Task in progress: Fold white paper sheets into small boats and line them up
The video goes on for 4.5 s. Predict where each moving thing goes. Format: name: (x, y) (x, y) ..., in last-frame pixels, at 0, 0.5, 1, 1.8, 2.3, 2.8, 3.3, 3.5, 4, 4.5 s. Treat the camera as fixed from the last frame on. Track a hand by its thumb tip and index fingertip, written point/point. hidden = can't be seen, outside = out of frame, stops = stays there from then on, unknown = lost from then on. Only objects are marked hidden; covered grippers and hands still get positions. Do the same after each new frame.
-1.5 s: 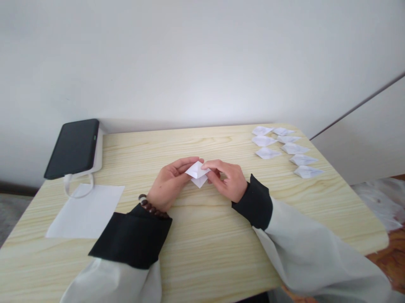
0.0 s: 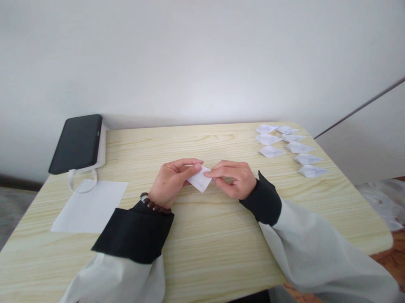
folded white paper boat: (201, 178) (202, 177) (203, 180) (208, 177) (209, 173) (207, 174) (206, 169) (206, 171) stops
left hand: (203, 167)/(202, 164) (204, 167)/(202, 165) (206, 168)/(200, 154) (212, 182)/(210, 182) (211, 179)/(205, 178) (204, 165)/(205, 170) (203, 165)/(203, 166) (204, 176)/(204, 161) (204, 180)/(206, 175) (200, 177)/(206, 173)
right hand: (218, 176)/(205, 180) (209, 175)/(212, 177) (210, 174)/(216, 184) (211, 170)/(215, 177) (212, 168)/(219, 176) (211, 170)/(218, 179) (213, 168)/(222, 178) (214, 169)/(223, 179) (216, 172)/(223, 178) (215, 176)/(217, 168)

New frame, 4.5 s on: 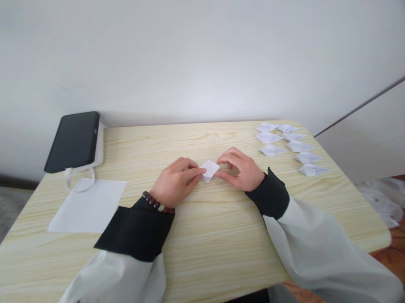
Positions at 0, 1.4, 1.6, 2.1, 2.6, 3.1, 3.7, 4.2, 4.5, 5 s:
left hand: (201, 175)/(207, 172) (201, 173)/(203, 171) (200, 172)/(203, 171) (202, 172)/(202, 169) (199, 172)/(199, 163) (207, 169)/(203, 167) (210, 175)/(208, 177) (206, 173)/(208, 179) (205, 169)/(205, 178) (203, 168)/(198, 186)
right hand: (216, 175)/(218, 166) (215, 173)/(215, 176) (212, 169)/(214, 173) (210, 169)/(216, 173) (214, 170)/(220, 170) (208, 174)/(212, 176) (211, 172)/(222, 183) (212, 172)/(222, 185) (213, 169)/(214, 173) (214, 170)/(215, 173)

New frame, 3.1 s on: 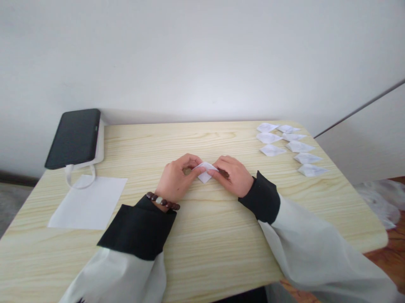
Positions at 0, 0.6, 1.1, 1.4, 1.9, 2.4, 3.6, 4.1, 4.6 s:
folded white paper boat: (205, 172) (205, 174) (206, 176) (207, 172) (206, 171) (207, 167) (206, 180) stops
left hand: (207, 167)/(203, 165) (210, 174)/(208, 175) (206, 171)/(208, 178) (205, 167)/(205, 177) (204, 167)/(198, 185) (203, 163)/(206, 165) (200, 176)/(203, 177) (196, 182)/(202, 180) (203, 178)/(201, 177)
right hand: (208, 173)/(212, 175) (211, 170)/(222, 182) (212, 171)/(222, 184) (213, 167)/(214, 172) (214, 168)/(215, 172) (217, 166)/(214, 165) (216, 177)/(207, 179) (223, 180)/(213, 181) (212, 180)/(213, 176)

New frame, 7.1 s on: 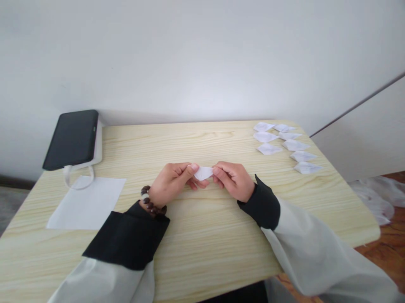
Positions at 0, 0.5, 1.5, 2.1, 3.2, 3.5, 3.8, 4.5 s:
left hand: (205, 168)/(206, 180) (208, 181)/(208, 183) (209, 176)/(213, 168) (208, 179)/(212, 168) (204, 173)/(208, 161) (201, 172)/(198, 162) (195, 171)/(198, 168) (204, 170)/(206, 168)
right hand: (213, 171)/(215, 182) (210, 180)/(209, 185) (203, 186)/(212, 187) (205, 185)/(211, 189) (205, 173)/(210, 176) (206, 172)/(211, 177) (206, 173)/(209, 177) (213, 173)/(205, 173)

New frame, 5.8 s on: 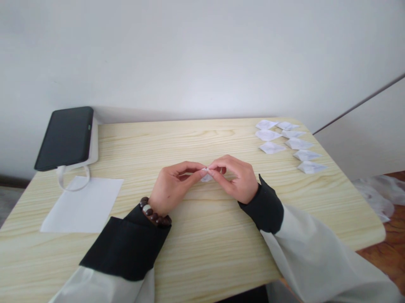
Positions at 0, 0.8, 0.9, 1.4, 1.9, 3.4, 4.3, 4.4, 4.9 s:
folded white paper boat: (206, 174) (204, 172) (204, 172) (204, 171) (205, 176) (205, 161) (204, 169) stops
left hand: (208, 173)/(207, 171) (211, 177)/(207, 169) (211, 178)/(209, 175) (210, 179)/(207, 176) (207, 172)/(205, 173) (191, 157)/(187, 153) (204, 171)/(199, 171) (204, 169)/(201, 169) (200, 164)/(200, 163)
right hand: (212, 172)/(209, 172) (212, 169)/(210, 172) (213, 169)/(211, 174) (212, 168)/(210, 171) (209, 171)/(210, 175) (222, 157)/(220, 159) (209, 172)/(211, 171) (209, 169)/(211, 170) (209, 170)/(212, 164)

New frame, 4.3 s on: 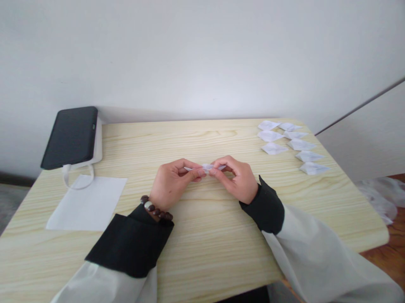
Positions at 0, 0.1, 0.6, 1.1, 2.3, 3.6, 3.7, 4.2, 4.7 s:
folded white paper boat: (206, 169) (207, 168) (205, 169) (205, 172) (210, 175) (210, 175) (214, 171) (210, 174) (211, 173)
left hand: (207, 170)/(202, 171) (207, 169)/(203, 169) (203, 164)/(202, 163) (199, 168)/(197, 169) (200, 176)/(208, 176) (202, 173)/(184, 184) (190, 165)/(174, 181) (200, 175)/(195, 178) (205, 180)/(206, 171)
right hand: (211, 172)/(213, 171) (212, 169)/(214, 170) (211, 170)/(215, 165) (213, 168)/(210, 168) (222, 182)/(215, 182) (215, 171)/(217, 176) (220, 167)/(219, 171) (216, 170)/(215, 173) (218, 166)/(217, 169)

